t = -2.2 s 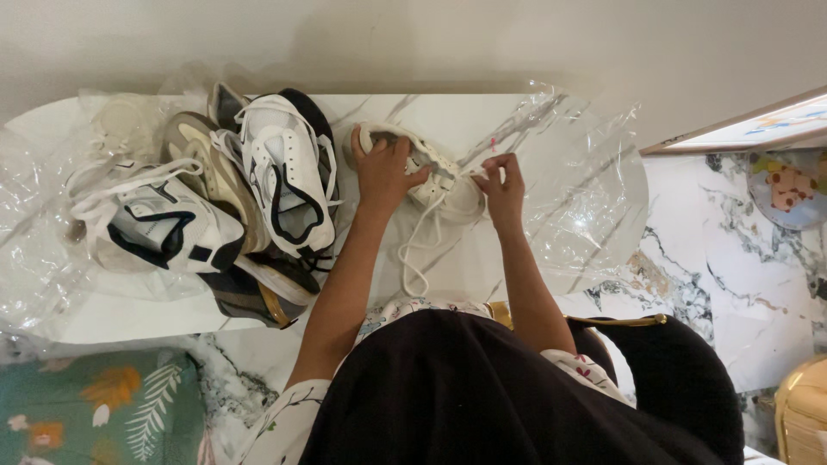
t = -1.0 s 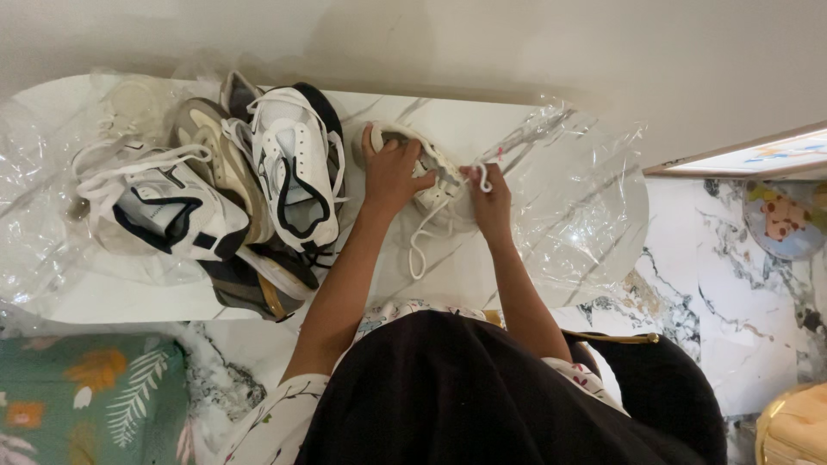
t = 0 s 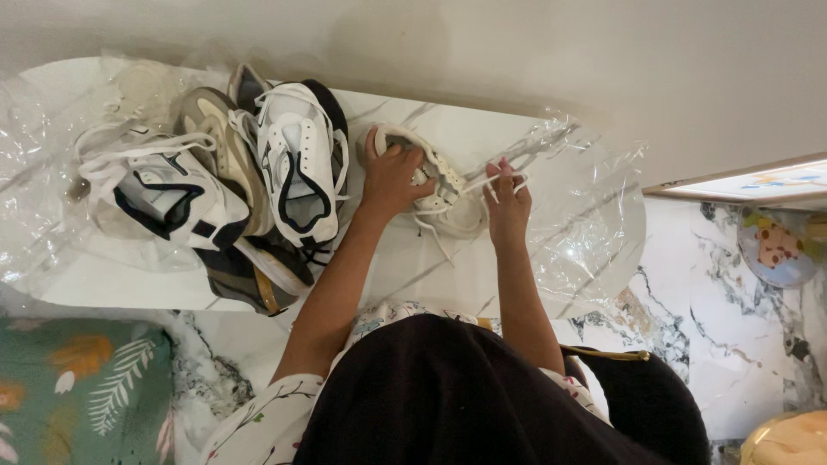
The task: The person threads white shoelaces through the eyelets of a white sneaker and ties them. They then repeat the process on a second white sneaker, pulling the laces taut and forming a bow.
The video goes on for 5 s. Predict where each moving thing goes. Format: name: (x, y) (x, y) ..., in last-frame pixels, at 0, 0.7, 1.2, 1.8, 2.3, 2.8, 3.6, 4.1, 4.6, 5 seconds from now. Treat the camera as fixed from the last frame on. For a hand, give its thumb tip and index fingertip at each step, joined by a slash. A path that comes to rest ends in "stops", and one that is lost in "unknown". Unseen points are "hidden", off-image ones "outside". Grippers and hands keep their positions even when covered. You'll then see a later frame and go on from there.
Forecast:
cream sneaker: (432, 178) (428, 179) (431, 178) (416, 162) (431, 172) stops
cream shoelace: (488, 183) (480, 192) (481, 192) (467, 174) (481, 171) (473, 171) (465, 175) (479, 165) stops
left hand: (434, 180)/(418, 165) (434, 182)/(421, 165) (434, 179)/(423, 160) (431, 177)/(400, 144) (439, 179)/(409, 147) stops
right hand: (506, 173)/(498, 168) (469, 192)/(466, 184) (470, 187)/(467, 192) (459, 175)/(462, 184) (471, 170)/(470, 173) (462, 176)/(475, 180) (453, 183)/(459, 177) (479, 162)/(478, 158) (470, 165)/(474, 168) (467, 161)/(472, 161)

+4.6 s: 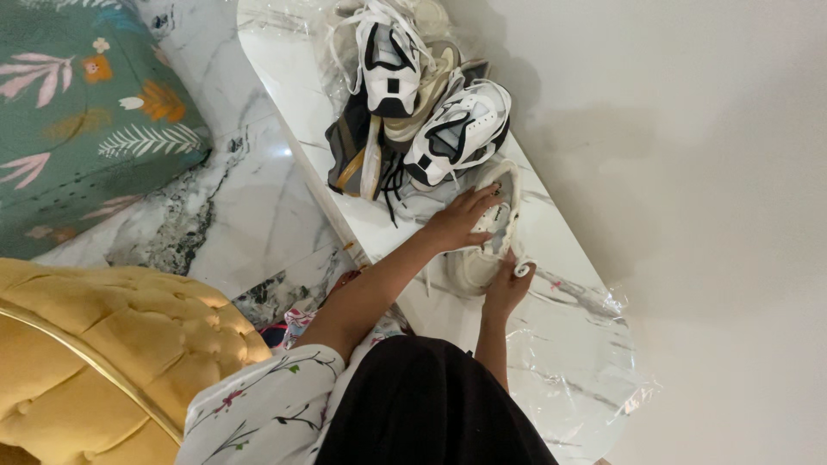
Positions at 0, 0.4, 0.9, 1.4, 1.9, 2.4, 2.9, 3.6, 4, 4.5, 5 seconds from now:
cream sneaker: (488, 227) (488, 228) (489, 225) (487, 217) (487, 213) (488, 210) (486, 208) (487, 210) (487, 210) (484, 212) (488, 220)
cream shoelace: (519, 266) (523, 261) (525, 264) (522, 263) (512, 256) (509, 244) (512, 250) (502, 252) (512, 259) (530, 278) (522, 268)
left hand: (489, 240)/(500, 198) (486, 240)/(499, 198) (486, 236)/(500, 196) (485, 231)/(499, 189) (484, 233)/(502, 184) (482, 233)/(501, 182) (476, 230)/(500, 182) (479, 230)/(502, 182) (477, 228)/(500, 181) (473, 229)/(499, 182) (484, 252)/(472, 198)
right hand: (515, 257)/(514, 262) (518, 252)/(520, 256) (537, 258)/(527, 252) (527, 253)/(519, 254) (514, 255)/(509, 267) (490, 237)/(490, 248) (504, 240)/(500, 253) (495, 240)/(490, 247) (504, 243)/(495, 254) (542, 274)/(533, 288) (517, 284)/(530, 263)

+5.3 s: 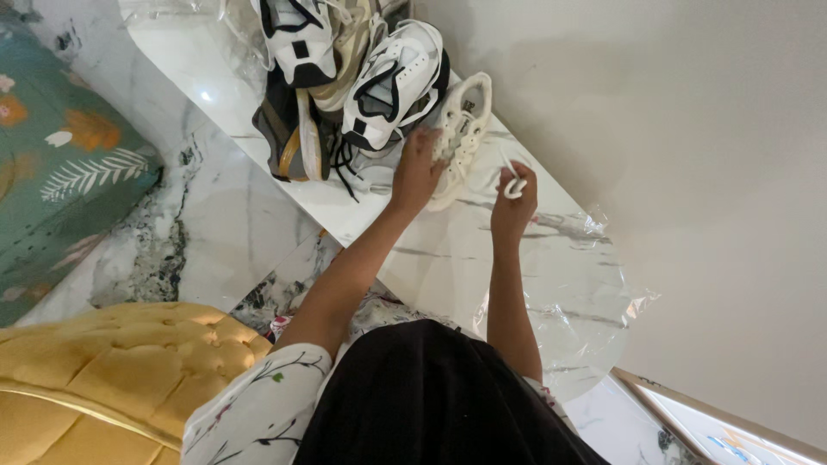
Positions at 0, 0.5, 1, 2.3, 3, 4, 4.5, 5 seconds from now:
cream sneaker: (459, 139) (460, 140) (483, 136) stops
cream shoelace: (514, 185) (455, 127) (521, 155) stops
white sneaker with black trim: (393, 85) (393, 85) (393, 85) (523, 181) (497, 223) (498, 266) stops
white shoelace: hidden hidden hidden (404, 172) (411, 164) (390, 214) (411, 285) (413, 282)
left hand: (447, 162)/(439, 130) (378, 205)/(387, 196) (131, 334)/(134, 323) (389, 160)/(397, 160) (392, 176)/(399, 168) (411, 202)/(421, 205) (367, 236)/(380, 233) (347, 121)/(351, 116)
right hand: (505, 173)/(509, 168) (443, 159)/(473, 116) (368, 194)/(375, 166) (463, 213)/(503, 222) (496, 202)/(512, 201) (353, 247)/(354, 237) (490, 341)/(486, 333) (503, 450)/(502, 442)

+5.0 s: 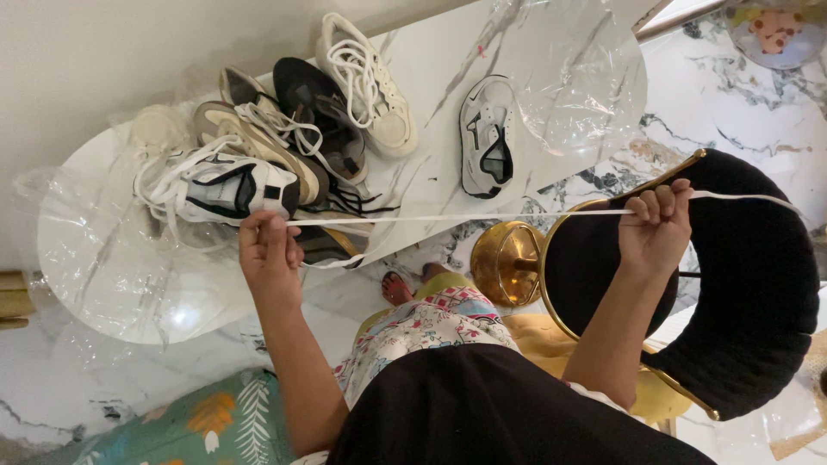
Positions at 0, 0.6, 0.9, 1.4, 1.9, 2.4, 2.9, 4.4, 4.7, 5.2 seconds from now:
white sneaker with black trim: (487, 137) (487, 137) (487, 137) (487, 137) (487, 137) (487, 137) (420, 213) (388, 147) stops
white shoelace: (465, 217) (425, 223) (399, 201) (414, 212) (446, 131) (421, 170) (493, 151) (454, 175) (448, 175) (430, 163)
left hand: (275, 223)/(273, 216) (208, 247)/(196, 236) (376, 210)/(377, 190) (391, 196)/(397, 175) (332, 208)/(339, 198) (402, 184)/(400, 174) (428, 230)/(407, 186) (401, 183)/(407, 161) (409, 175)/(410, 158) (414, 174)/(416, 163)
right hand: (696, 189)/(686, 187) (670, 180)/(659, 171) (478, 200)/(473, 171) (489, 161)/(485, 158) (569, 54)/(560, 83) (450, 162)/(456, 165) (507, 143)/(519, 115) (428, 163)/(426, 157) stops

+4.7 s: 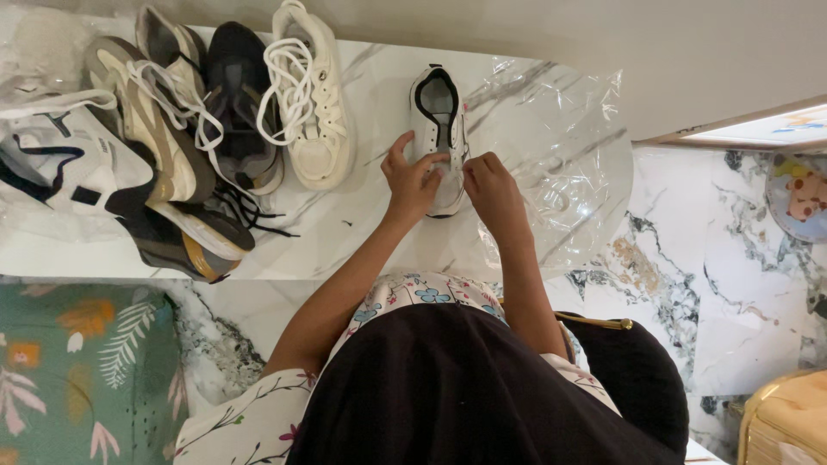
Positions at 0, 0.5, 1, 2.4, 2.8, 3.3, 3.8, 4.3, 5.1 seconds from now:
white shoelace: (478, 191) (466, 172) (477, 172) (431, 155) (485, 161) (442, 168) (426, 165) (429, 179) (424, 169)
left hand: (439, 174)/(448, 160) (441, 176)/(449, 167) (446, 179)/(446, 172) (412, 162)/(412, 157) (422, 155)/(413, 136) (437, 165)/(424, 155) (428, 165)/(422, 153) (426, 182)/(423, 173) (419, 169)/(413, 165)
right hand: (466, 174)/(467, 170) (461, 173)/(463, 172) (461, 166)/(469, 166) (435, 165)/(438, 147) (525, 131)/(528, 128) (448, 169)/(450, 165) (443, 170)/(439, 170) (442, 168)/(442, 165) (430, 159)/(446, 168)

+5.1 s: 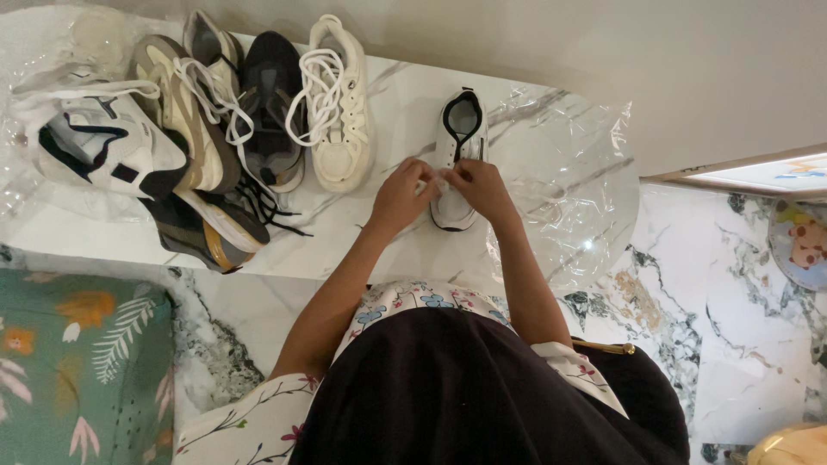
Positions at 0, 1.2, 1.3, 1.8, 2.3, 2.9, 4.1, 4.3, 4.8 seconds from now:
white shoelace: (439, 181) (410, 164) (392, 158) (382, 156) (426, 173) (451, 178) (478, 168) (478, 171) (488, 176)
left hand: (435, 180)/(429, 175) (368, 153)/(368, 154) (297, 141)/(302, 140) (187, 123)/(186, 125) (154, 125)/(145, 107) (132, 80)/(119, 52) (470, 165)/(480, 180) (481, 175)/(493, 185) (484, 192)/(480, 201)
right hand: (445, 171)/(460, 181) (455, 161)/(493, 129) (458, 160)/(496, 128) (498, 191)/(498, 180) (646, 197)/(639, 196) (813, 258)/outside (493, 178)/(493, 187) (469, 209)/(467, 207) (517, 195)/(499, 159)

